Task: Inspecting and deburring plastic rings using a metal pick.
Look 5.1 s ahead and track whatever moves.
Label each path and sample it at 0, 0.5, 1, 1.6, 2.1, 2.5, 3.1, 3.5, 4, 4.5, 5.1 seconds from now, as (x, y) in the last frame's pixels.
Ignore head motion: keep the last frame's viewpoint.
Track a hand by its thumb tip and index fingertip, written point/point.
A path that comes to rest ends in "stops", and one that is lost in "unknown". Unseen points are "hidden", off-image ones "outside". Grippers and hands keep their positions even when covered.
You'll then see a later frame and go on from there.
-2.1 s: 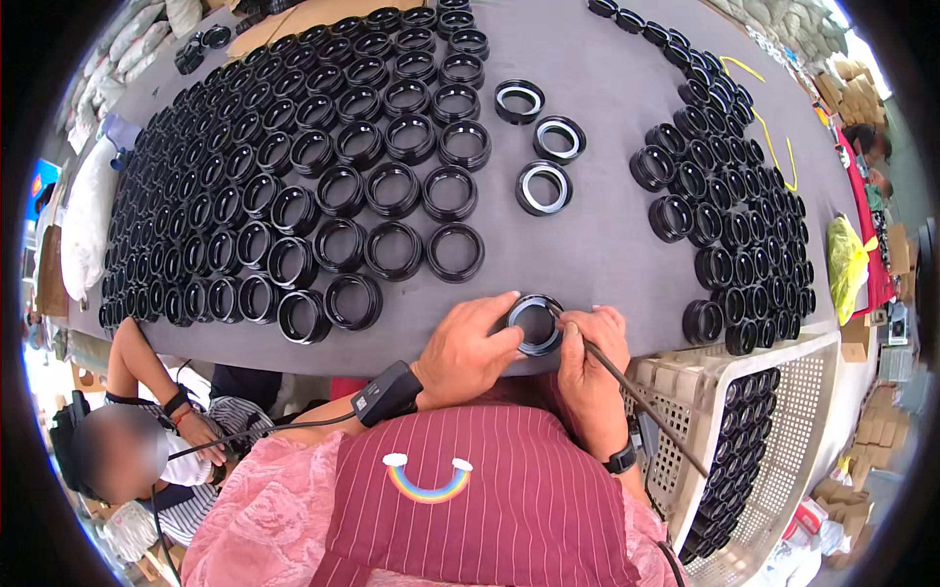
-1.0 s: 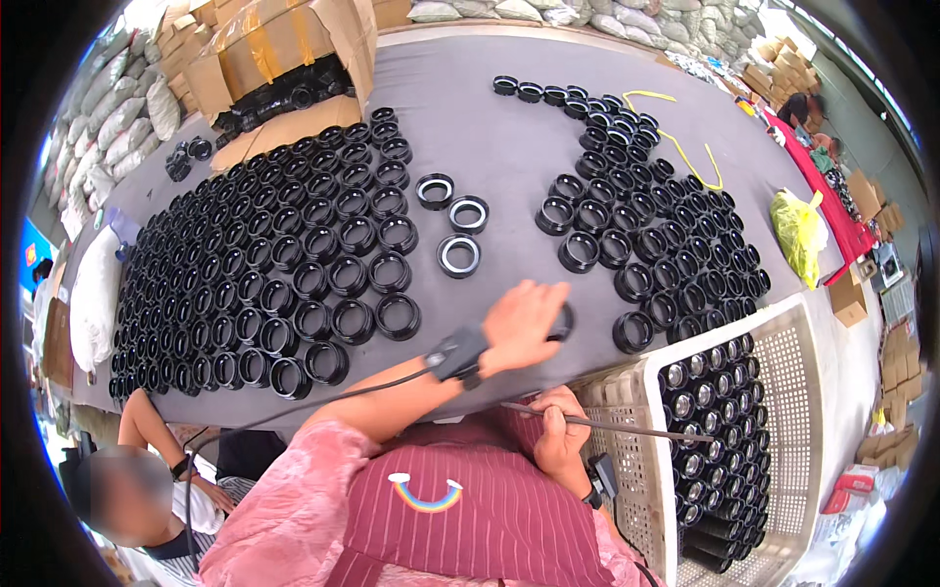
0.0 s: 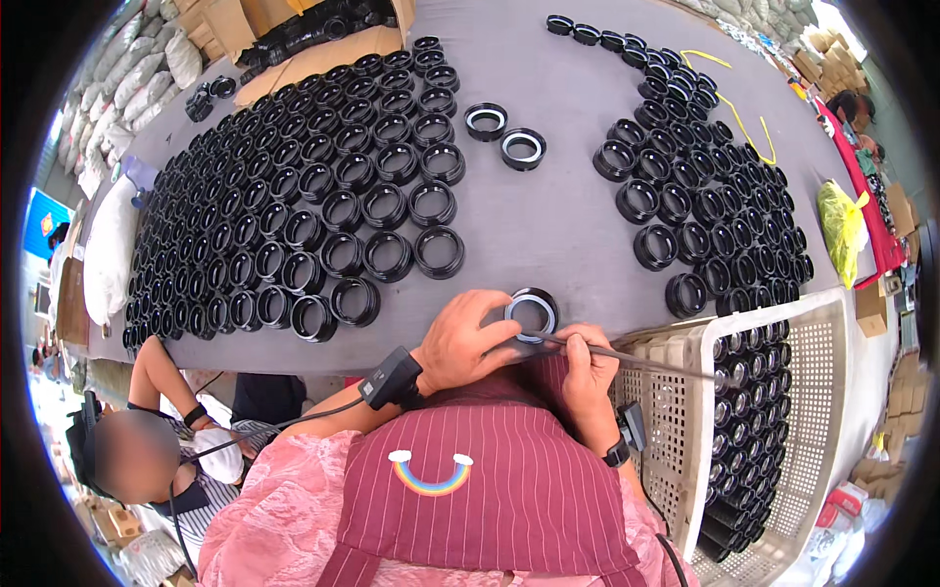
long metal pick: (632, 357) (621, 346) (650, 326) (642, 372) (636, 387) (649, 367) (654, 378) (648, 370) (616, 352) (627, 359) (603, 381)
black plastic ring: (530, 316) (531, 315) (533, 318) (535, 296) (618, 217) stops
black plastic ring: (521, 148) (521, 148) (521, 148) (521, 148) (538, 186) (551, 217) (547, 245) (511, 327) stops
left hand: (504, 352)/(516, 327) (511, 348)/(516, 329) (514, 345)/(513, 332) (541, 328)/(529, 265) (557, 166)/(545, 121) (552, 245)/(571, 203) (551, 276)/(576, 231) (519, 356)/(537, 294) (500, 357)/(500, 331) (506, 360)/(501, 334) (509, 358)/(507, 294)
right hand: (571, 336)/(559, 337) (541, 325)/(540, 324) (567, 322)/(568, 323) (600, 327)/(590, 316) (580, 358)/(570, 350) (602, 331)/(591, 326) (613, 349)/(599, 343) (589, 341)/(582, 339) (540, 335)/(535, 334) (553, 323)/(556, 323) (533, 330)/(534, 323)

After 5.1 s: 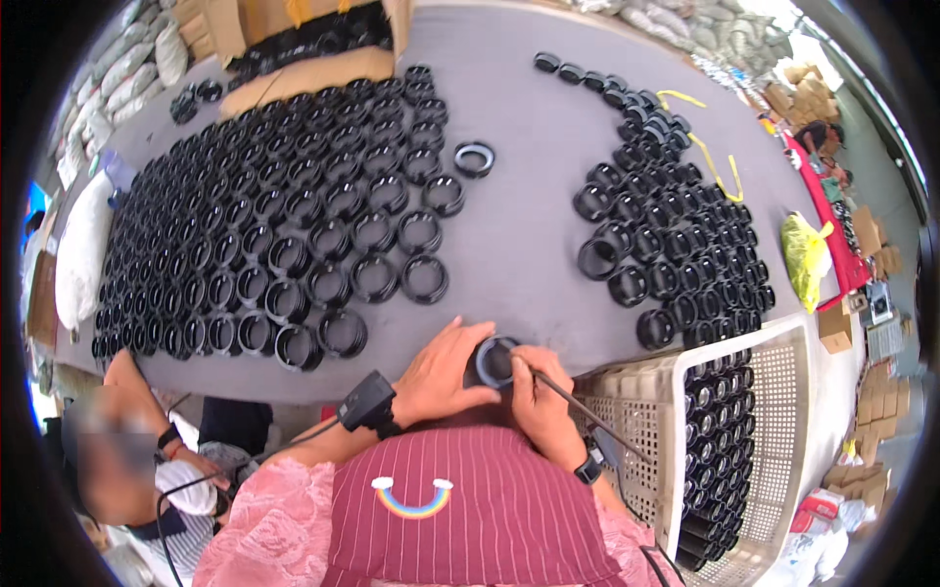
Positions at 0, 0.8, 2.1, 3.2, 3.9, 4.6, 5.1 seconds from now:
long metal pick: (583, 409) (609, 417) (608, 401) (592, 386) (620, 355) (622, 438) (613, 449)
black plastic ring: (598, 258) (604, 265) (614, 242) stops
black plastic ring: (499, 362) (588, 227) (605, 205) stops
black plastic ring: (473, 158) (473, 158) hidden (516, 354) (517, 352) (536, 323) hidden
left hand: (492, 389)/(492, 328) (590, 281)/(614, 239) (494, 169)/(478, 136) (496, 380)/(497, 362) (502, 378)/(498, 365) (527, 341)/(523, 289) (622, 350)/(664, 313)
right hand: (517, 363)/(518, 356) (547, 387)/(545, 382) (552, 387)/(544, 384) (528, 354)/(526, 352) (547, 362)/(549, 365) (572, 392)/(567, 384) (556, 413)/(556, 409)

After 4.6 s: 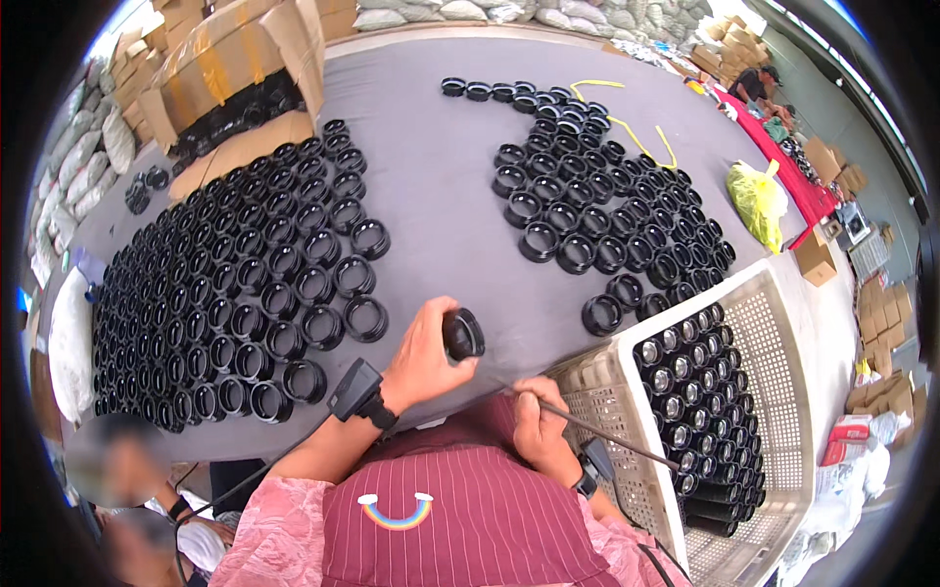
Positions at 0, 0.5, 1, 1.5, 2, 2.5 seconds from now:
long metal pick: (587, 426) (589, 438) (588, 435) (571, 407) (497, 260) (494, 313)
black plastic ring: (463, 335) hidden hidden hidden (610, 292) hidden
black plastic ring: (602, 314) (602, 314) (649, 307) hidden hidden hidden
left hand: (470, 354)/(454, 306) (575, 342)/(606, 295) (612, 337)/(639, 322) (611, 338)/(644, 311) (517, 330)/(527, 321) (503, 330)/(505, 353)
right hand: (525, 392)/(518, 386) (522, 417)/(521, 412) (519, 417)/(516, 413) (529, 405)/(520, 407) (492, 349)/(495, 345) (534, 127)/(529, 127)

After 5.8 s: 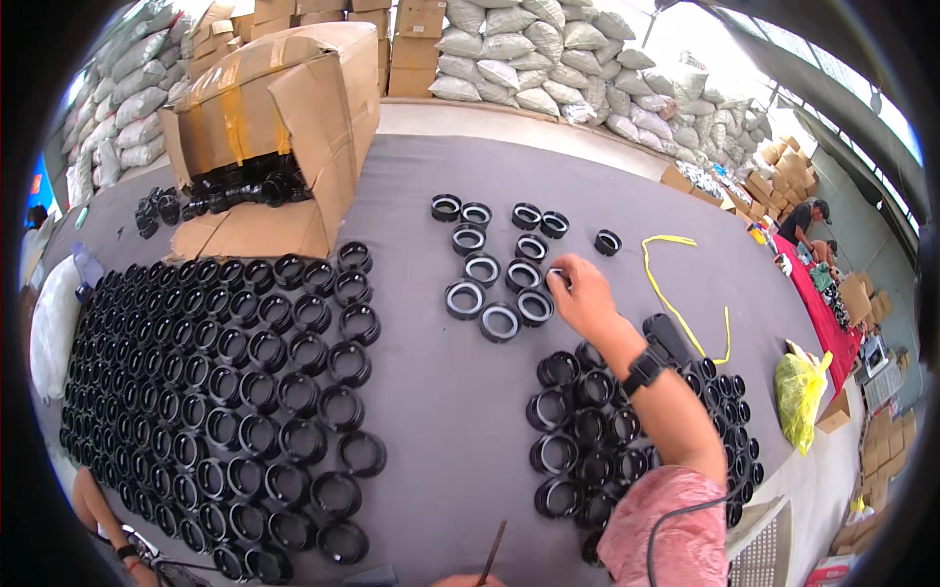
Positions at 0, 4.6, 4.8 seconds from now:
long metal pick: (493, 552) (505, 325) (531, 296)
right hand: (549, 282)/(553, 269) (518, 358)/(526, 350) (523, 358)/(534, 357)

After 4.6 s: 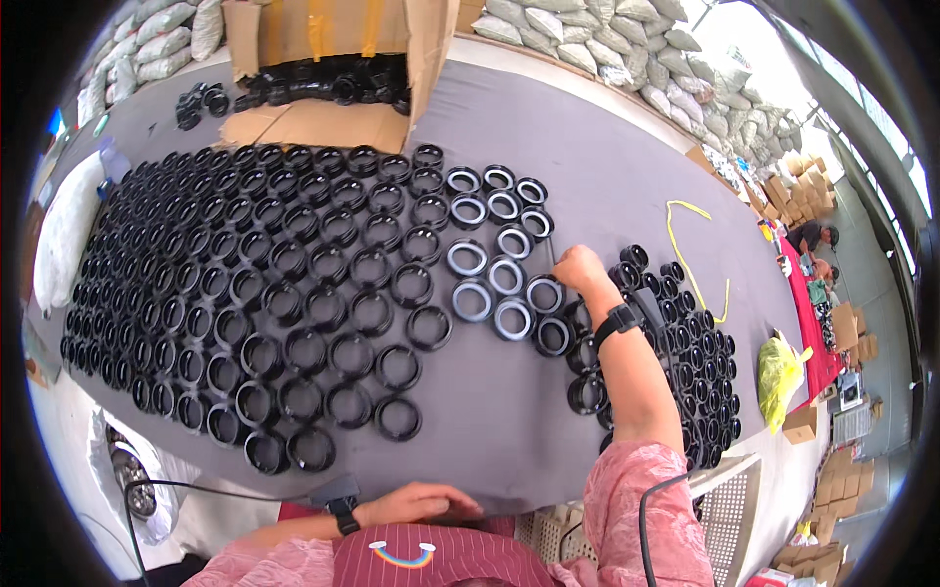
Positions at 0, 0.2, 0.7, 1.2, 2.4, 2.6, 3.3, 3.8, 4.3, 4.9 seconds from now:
long metal pick: (551, 242) (581, 220) (620, 301) (550, 395) (539, 495) (538, 500) (535, 483) (573, 534) (565, 529) (599, 539)
black plastic ring: (552, 336) (552, 336) (560, 331) (480, 433) (445, 473) (444, 473) (445, 475) (475, 462) (587, 439) (587, 439)
black plastic ring: (511, 318) (511, 318) (511, 318) (511, 318) (511, 318) (511, 318) (511, 318) (511, 318) (512, 319) (488, 469)
left hand: (450, 506)/(474, 504) (457, 509)/(477, 505) (464, 502)/(479, 499) (441, 529)/(442, 523) (429, 503)/(427, 484) (431, 501)/(429, 486) (433, 499)/(431, 460) (476, 481)/(474, 438) (547, 356)/(555, 311) (477, 479)/(512, 436)
right hand: (557, 273)/(564, 268) (566, 271)/(573, 274) (569, 315)/(572, 318) (489, 416)/(498, 416) (466, 488)/(467, 492) (455, 492)/(459, 495) (454, 484)/(456, 487) (502, 523)/(498, 529) (504, 528)/(502, 535) (531, 514)/(525, 514)

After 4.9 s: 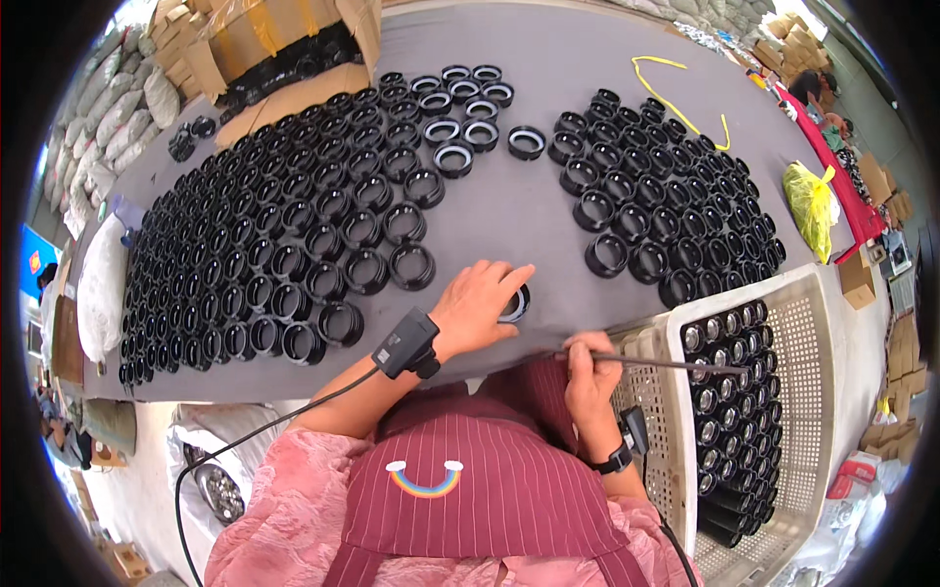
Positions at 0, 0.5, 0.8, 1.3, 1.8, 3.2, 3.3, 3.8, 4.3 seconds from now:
long metal pick: (654, 362) (606, 339) (598, 313) (559, 333) (649, 344) (600, 342) (591, 339) (589, 326) (588, 312)
black plastic ring: (510, 301) (497, 325) (498, 328) (497, 325) (560, 225) stops
black plastic ring: (526, 142) (526, 142) (526, 142) (526, 142) (526, 142) (490, 320) stops
left hand: (509, 325)/(527, 265) (483, 362)/(483, 340) (485, 355)/(487, 339) (488, 353)/(486, 340) (511, 257)/(498, 256) (466, 356)/(474, 327) (461, 358)/(468, 330) (474, 353)/(474, 339) (476, 352)/(474, 339)
right hand: (571, 346)/(566, 349) (522, 337)/(522, 339) (528, 330)/(533, 333) (510, 324)/(512, 328) (563, 356)/(563, 362) (531, 335)/(527, 335) (517, 336)/(514, 337) (520, 323)/(523, 327) (514, 321)/(512, 326)

